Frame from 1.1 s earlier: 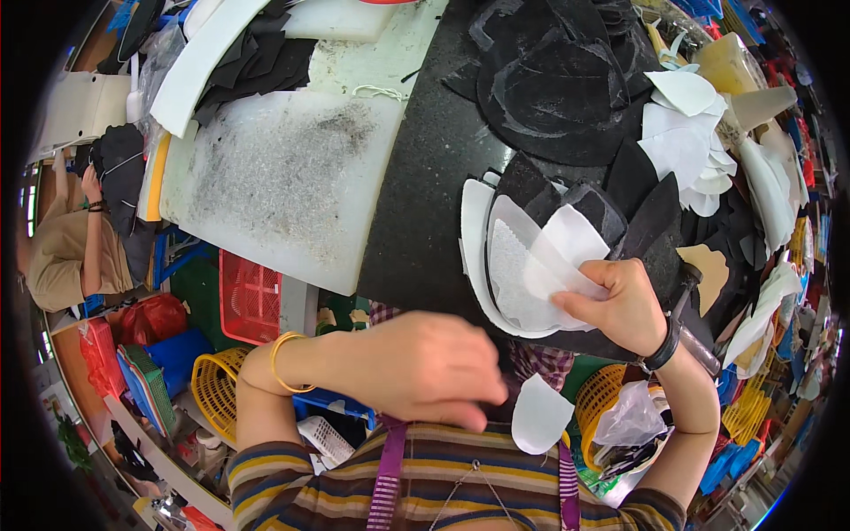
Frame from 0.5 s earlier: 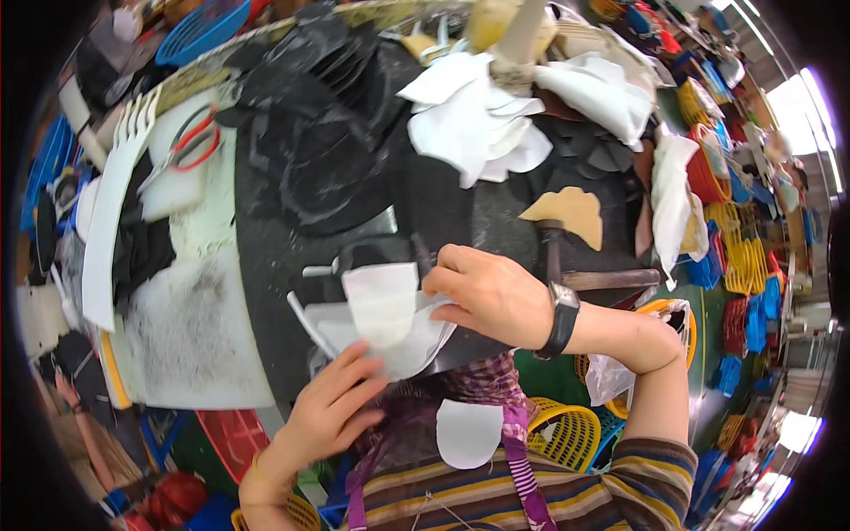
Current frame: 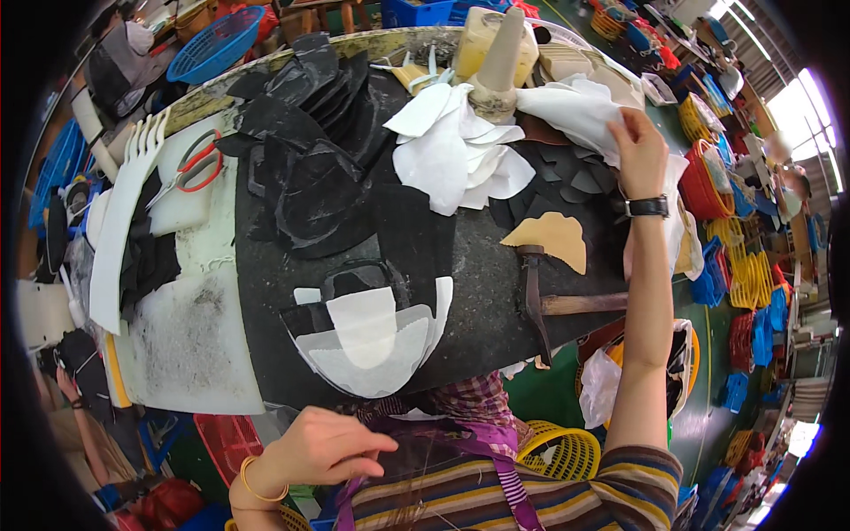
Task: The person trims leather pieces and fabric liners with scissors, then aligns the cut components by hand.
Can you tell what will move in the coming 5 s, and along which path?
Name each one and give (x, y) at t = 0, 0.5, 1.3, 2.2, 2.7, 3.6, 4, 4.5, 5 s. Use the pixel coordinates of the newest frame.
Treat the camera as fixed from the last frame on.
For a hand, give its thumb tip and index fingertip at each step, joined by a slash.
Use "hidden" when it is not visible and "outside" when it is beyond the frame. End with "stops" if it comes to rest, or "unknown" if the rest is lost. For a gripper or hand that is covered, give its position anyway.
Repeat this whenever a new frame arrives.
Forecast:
large white fabric liner: (578, 113) (560, 107) hidden (251, 323) (187, 332) (304, 387) (333, 401) (347, 337) (343, 324)
left hand: (387, 469)/(390, 443) (401, 364)/(422, 386) (432, 271)/(474, 279) (310, 323)/(343, 340) (300, 356)/(302, 354) (256, 374)/(334, 336) (325, 443)/(329, 362) (310, 324)/(270, 290) (308, 311)/(274, 272)
right hand: (608, 121)/(620, 114) (565, 134)/(587, 107) (527, 282)/(482, 234) (365, 312)/(305, 320) (313, 374)/(286, 337) (372, 435)/(346, 427) (433, 399)/(435, 379) (429, 322)/(440, 315) (428, 309)/(441, 306)

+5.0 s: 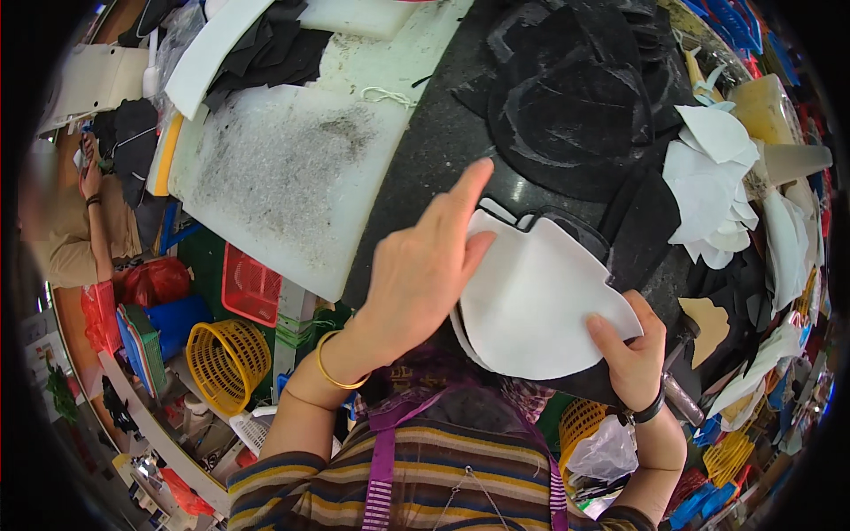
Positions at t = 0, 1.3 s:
left hand: (478, 232)/(474, 165) (493, 337)/(555, 321)
right hand: (593, 319)/(601, 321) (611, 287)/(616, 289)

